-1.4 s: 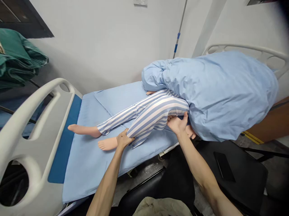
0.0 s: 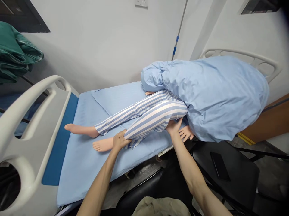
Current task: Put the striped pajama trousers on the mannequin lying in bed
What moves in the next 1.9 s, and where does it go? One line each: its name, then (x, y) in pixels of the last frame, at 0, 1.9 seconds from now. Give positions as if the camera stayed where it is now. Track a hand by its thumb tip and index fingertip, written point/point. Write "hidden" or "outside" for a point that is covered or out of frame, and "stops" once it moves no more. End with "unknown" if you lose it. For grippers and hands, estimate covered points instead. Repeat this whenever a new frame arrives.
blue and white striped pajama trousers: (151, 114) (150, 124)
left hand: (130, 139)/(129, 134) (103, 156)/(102, 150)
right hand: (181, 117)/(171, 115) (168, 124)/(161, 122)

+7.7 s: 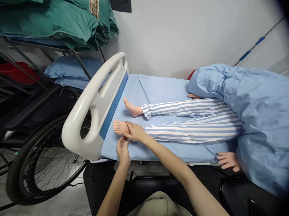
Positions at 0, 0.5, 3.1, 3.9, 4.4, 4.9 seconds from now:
patient mannequin: (221, 120) (226, 121) (225, 121) (231, 124) (225, 118) (215, 113)
left hand: (128, 140)/(125, 137) (137, 137)/(137, 135) (138, 131)/(137, 130) (122, 142)/(117, 140) (126, 109)/(123, 102) (129, 102)/(126, 100)
right hand: (123, 135)/(126, 125) (131, 133)/(138, 129) (135, 137)/(138, 133) (133, 138)/(135, 130) (138, 111)/(139, 109) (140, 109)/(139, 108)

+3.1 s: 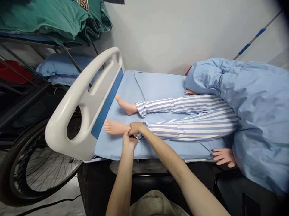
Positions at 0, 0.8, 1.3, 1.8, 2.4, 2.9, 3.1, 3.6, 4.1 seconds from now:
patient mannequin: (219, 116) (225, 119) (219, 114) (209, 109) (210, 109) (214, 113) (222, 117) (236, 122) (235, 122)
left hand: (131, 130)/(131, 128) (114, 141)/(109, 139) (117, 106)/(114, 100) (122, 100)/(119, 98) (122, 100)/(117, 98) (119, 97)/(117, 100) (121, 109)/(120, 111) (114, 121)/(110, 121) (115, 126)/(101, 123)
right hand: (129, 136)/(132, 132) (127, 137)/(129, 128) (132, 109)/(133, 106) (134, 107)/(134, 106) (135, 108)/(134, 106) (136, 112)/(135, 107) (129, 125)/(130, 123) (125, 129)/(130, 126) (124, 130)/(130, 125)

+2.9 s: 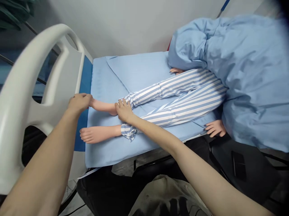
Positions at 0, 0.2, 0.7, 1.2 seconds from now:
patient mannequin: (206, 91) (212, 93) (215, 93) (211, 93)
left hand: (94, 96)/(92, 100) (99, 112)/(99, 113) (95, 128)/(91, 128) (99, 133)/(82, 134)
right hand: (120, 109)/(118, 104) (116, 126)/(118, 123) (113, 132)/(119, 126) (112, 133)/(118, 125)

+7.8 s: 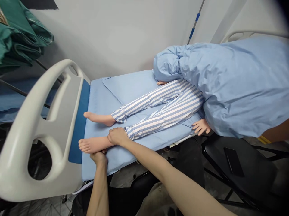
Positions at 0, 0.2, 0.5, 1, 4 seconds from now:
blue and white striped pajama trousers: (163, 114) (163, 114) (163, 114) (164, 113) (154, 118)
right hand: (109, 136)/(112, 134) (110, 137)/(111, 135) (141, 123)/(141, 121) (163, 115)/(163, 115) (161, 115)/(162, 114)

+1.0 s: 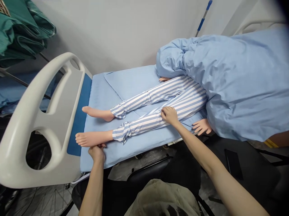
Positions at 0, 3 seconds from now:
blue and white striped pajama trousers: (163, 111) (153, 115)
left hand: (99, 143)/(98, 145) (116, 119)/(115, 118)

